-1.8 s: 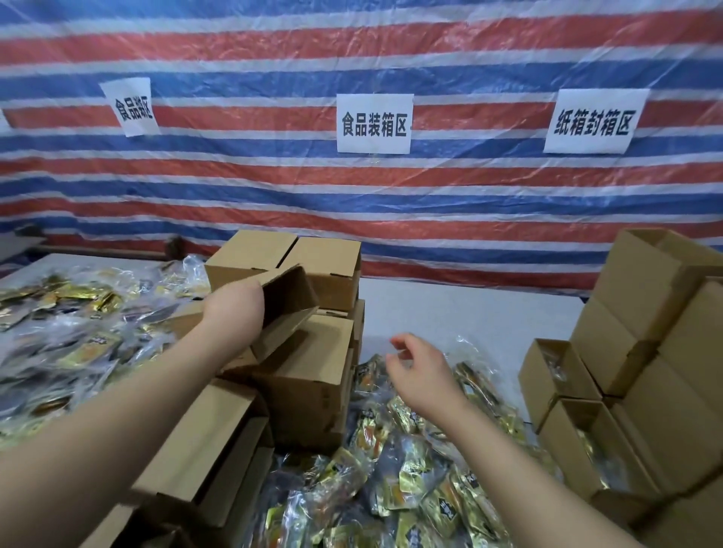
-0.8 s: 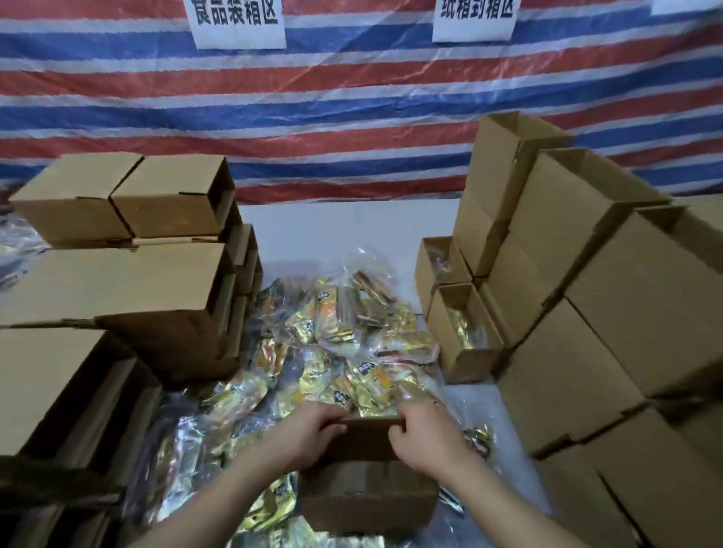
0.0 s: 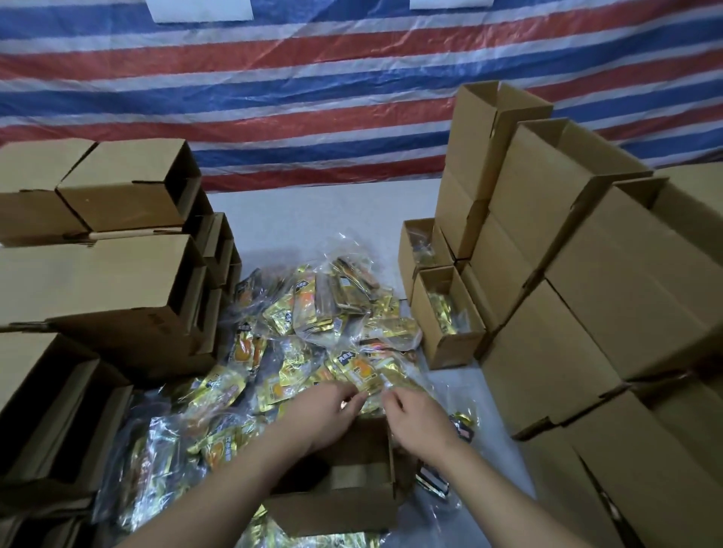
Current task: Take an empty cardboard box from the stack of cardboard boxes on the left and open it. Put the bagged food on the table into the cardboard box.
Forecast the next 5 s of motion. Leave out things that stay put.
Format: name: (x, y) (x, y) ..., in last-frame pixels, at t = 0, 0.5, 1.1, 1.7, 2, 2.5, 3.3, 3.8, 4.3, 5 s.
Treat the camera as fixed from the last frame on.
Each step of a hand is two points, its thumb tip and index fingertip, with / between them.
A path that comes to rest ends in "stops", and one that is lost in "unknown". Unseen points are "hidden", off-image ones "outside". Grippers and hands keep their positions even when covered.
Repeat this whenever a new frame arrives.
small open cardboard box: (336, 477) (336, 477) (336, 477) (336, 477) (336, 477) (330, 477) (356, 476) (358, 476) (359, 475) (357, 470)
clear bag of gold and dark snack packets: (454, 441) (460, 437) (477, 427) (433, 294) (407, 321) (311, 380) (329, 487) (333, 483) (331, 483) (356, 479)
left hand: (366, 392)/(355, 404) (469, 440)/(463, 431) (489, 450)/(453, 419) (460, 337)/(443, 308) (415, 326)/(407, 311) (293, 430)/(301, 429) (301, 433)/(308, 444) (298, 430)/(305, 442) (298, 431)/(306, 446) (316, 371)/(320, 383)
right hand: (383, 387)/(389, 417) (477, 356)/(471, 375) (489, 368)/(485, 384) (442, 292)/(414, 297) (400, 292)/(375, 304) (296, 410)/(289, 370) (341, 503)/(331, 477) (326, 505)/(340, 504) (335, 487)/(346, 496) (361, 398)/(369, 419)

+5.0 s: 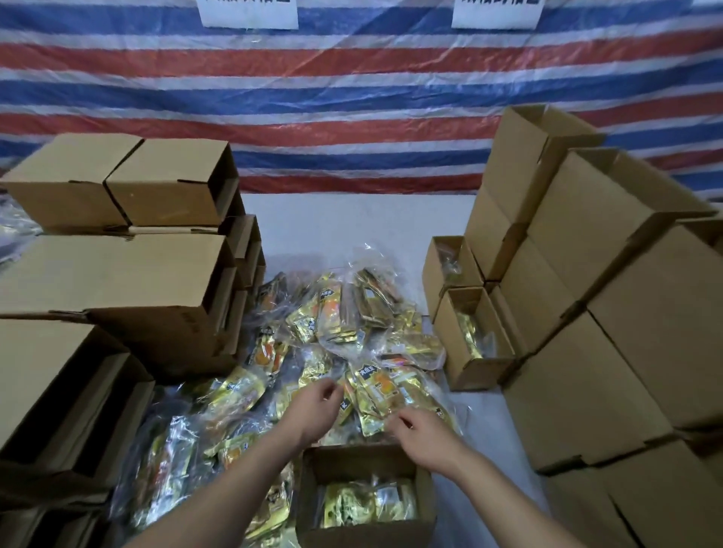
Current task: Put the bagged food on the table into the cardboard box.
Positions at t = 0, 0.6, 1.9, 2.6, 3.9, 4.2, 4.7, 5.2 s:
small open cardboard box: (365, 497) (365, 497) (365, 497) (378, 495) (370, 504) (376, 507) (448, 484) (505, 450)
clear bag of gold snack packets: (424, 399) (425, 425) (378, 358) (377, 433) (517, 426) stops
left hand: (343, 385)/(345, 397) (415, 425)/(446, 401) (366, 306)/(396, 322) (324, 440)/(330, 454) (325, 449)/(331, 471) (329, 447)/(337, 468) (407, 416)/(397, 408) (510, 445)/(496, 467)
right hand: (386, 417)/(393, 439) (461, 401)/(453, 413) (359, 321)/(361, 316) (346, 462)/(325, 413) (343, 479)/(347, 495) (374, 469)/(373, 458) (473, 443)/(474, 445) (547, 439)/(547, 448)

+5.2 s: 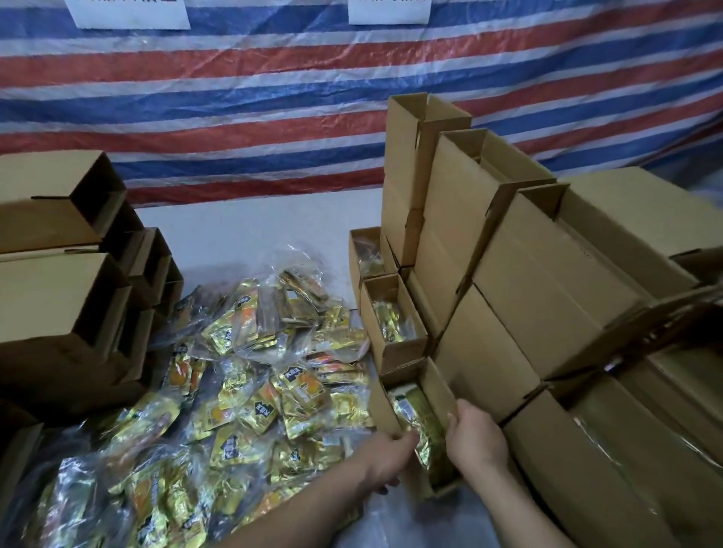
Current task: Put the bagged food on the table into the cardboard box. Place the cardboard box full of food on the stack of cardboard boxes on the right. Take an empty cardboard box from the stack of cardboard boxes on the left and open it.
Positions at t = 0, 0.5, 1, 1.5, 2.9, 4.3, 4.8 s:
small open cardboard box: (416, 427) (425, 407) (419, 395) (425, 391) stops
small open cardboard box: (56, 200) (56, 200) (56, 200) (56, 200) (85, 193) (283, 473) (300, 490)
left hand: (414, 422)/(407, 445) (412, 402)/(415, 432) (413, 384)/(410, 406) (323, 379)/(324, 396) (13, 156)/(28, 154) (231, 365)/(235, 373) (269, 303)/(236, 293)
right hand: (452, 409)/(453, 418) (457, 408)/(454, 401) (444, 396)/(450, 380) (374, 376)/(376, 371) (187, 229)/(202, 209) (303, 426)/(306, 424) (296, 396)/(314, 412)

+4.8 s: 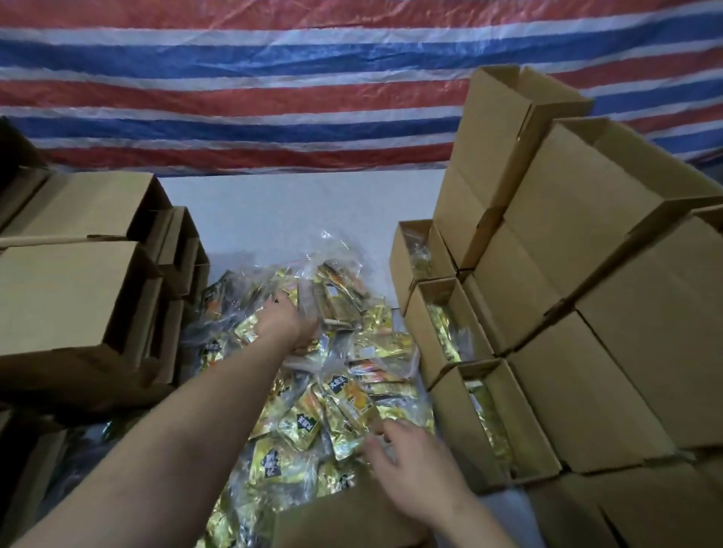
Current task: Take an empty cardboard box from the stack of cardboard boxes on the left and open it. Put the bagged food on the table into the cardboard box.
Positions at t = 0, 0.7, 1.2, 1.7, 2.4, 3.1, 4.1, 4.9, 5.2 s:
small open cardboard box: (345, 520) (345, 520) (345, 520) (345, 520) (345, 520) (345, 520) (365, 518) (355, 501) (323, 514)
clear bag of gold and orange snack packets: (296, 311) (291, 317) (276, 352) (268, 338) (309, 389) (421, 446) outside outside outside
left hand: (313, 305)/(275, 290) (313, 327)/(278, 310) (273, 352)/(267, 360) (252, 343)/(264, 327) (287, 361)/(279, 322) (311, 517)/(312, 483) (300, 517)/(308, 511) (290, 494)/(297, 498) (259, 503)/(262, 511)
right hand: (364, 434)/(381, 451) (378, 406)/(388, 438) (342, 385)/(337, 415) (310, 324)/(278, 349) (343, 324)/(303, 329) (387, 432)/(393, 376) outside/(309, 521) (324, 525)/(337, 547) (318, 502)/(306, 459)

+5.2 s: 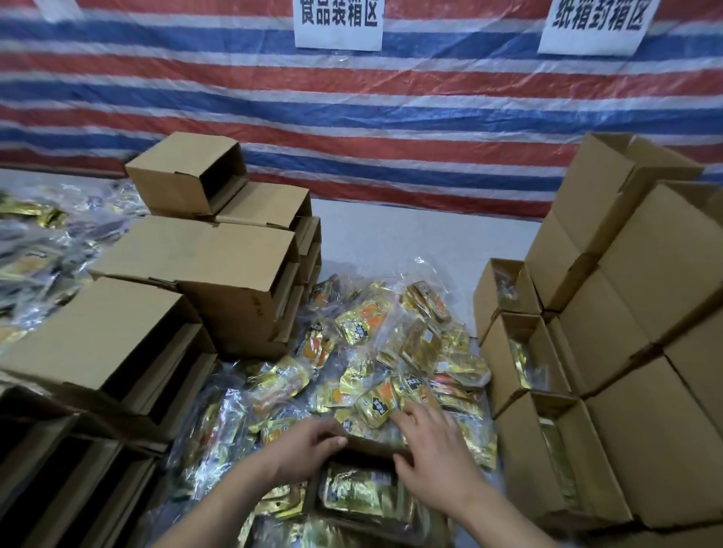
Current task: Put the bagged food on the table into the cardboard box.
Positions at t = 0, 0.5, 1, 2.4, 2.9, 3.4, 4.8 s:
small open cardboard box: (378, 492) (367, 495) (383, 486) (383, 486) (383, 486) (386, 516) (376, 513)
clear bag of gold snack packets: (416, 345) (416, 345) (424, 338) (434, 303) (452, 387) (351, 509) (348, 509)
left hand: (346, 436)/(346, 444) (354, 446)/(353, 455) (411, 340)/(402, 336) (441, 329)/(429, 304) (349, 422)/(345, 406) (341, 443)/(346, 460) (341, 442)/(344, 460)
right hand: (392, 450)/(386, 417) (387, 481)/(396, 478) (413, 391)/(426, 427) (428, 281)/(399, 298) (431, 360)/(423, 360) (358, 536)/(360, 500) (359, 495)/(363, 522)

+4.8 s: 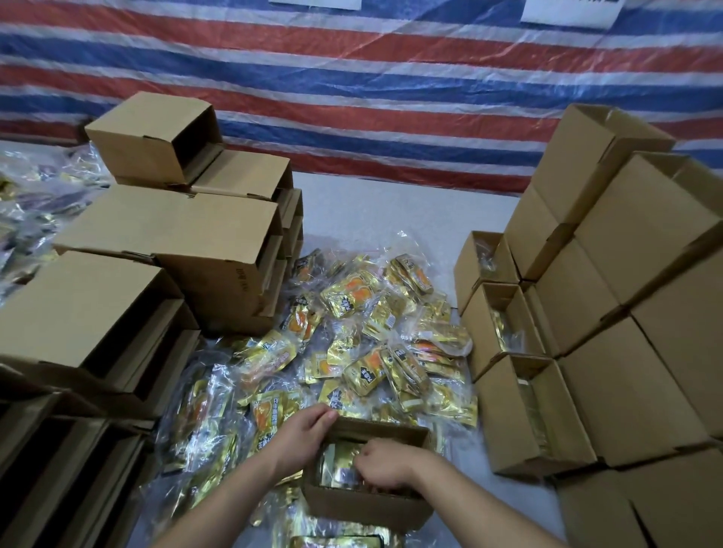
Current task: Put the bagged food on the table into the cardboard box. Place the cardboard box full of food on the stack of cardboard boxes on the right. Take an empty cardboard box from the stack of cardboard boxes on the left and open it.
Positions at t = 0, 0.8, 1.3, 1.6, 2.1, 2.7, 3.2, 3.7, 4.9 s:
small open cardboard box: (367, 472) (374, 476) (485, 502) (517, 546) outside (584, 543) (587, 497) hidden hidden
small open cardboard box: (155, 139) (155, 139) (155, 139) (155, 139) (155, 139) (155, 139) (155, 139) (155, 139) (244, 134)
clear bag of gold snack packets: (348, 467) outside outside outside outside outside hidden hidden hidden
left hand: (333, 409)/(337, 425) (345, 410)/(347, 427) (474, 443)/(444, 418) (507, 494)/(491, 487) (553, 504)/(523, 499) (565, 480)/(539, 486) (395, 394)/(402, 409) (257, 220)/(261, 218) (180, 44)/(190, 47)
right hand: (353, 457)/(357, 480) (374, 432)/(374, 433) (509, 463)/(507, 472) (543, 513)/(540, 524) (599, 542)/(593, 544) (595, 517)/(609, 493) (434, 409)/(430, 405) (310, 279)/(317, 259) (289, 74)/(309, 43)

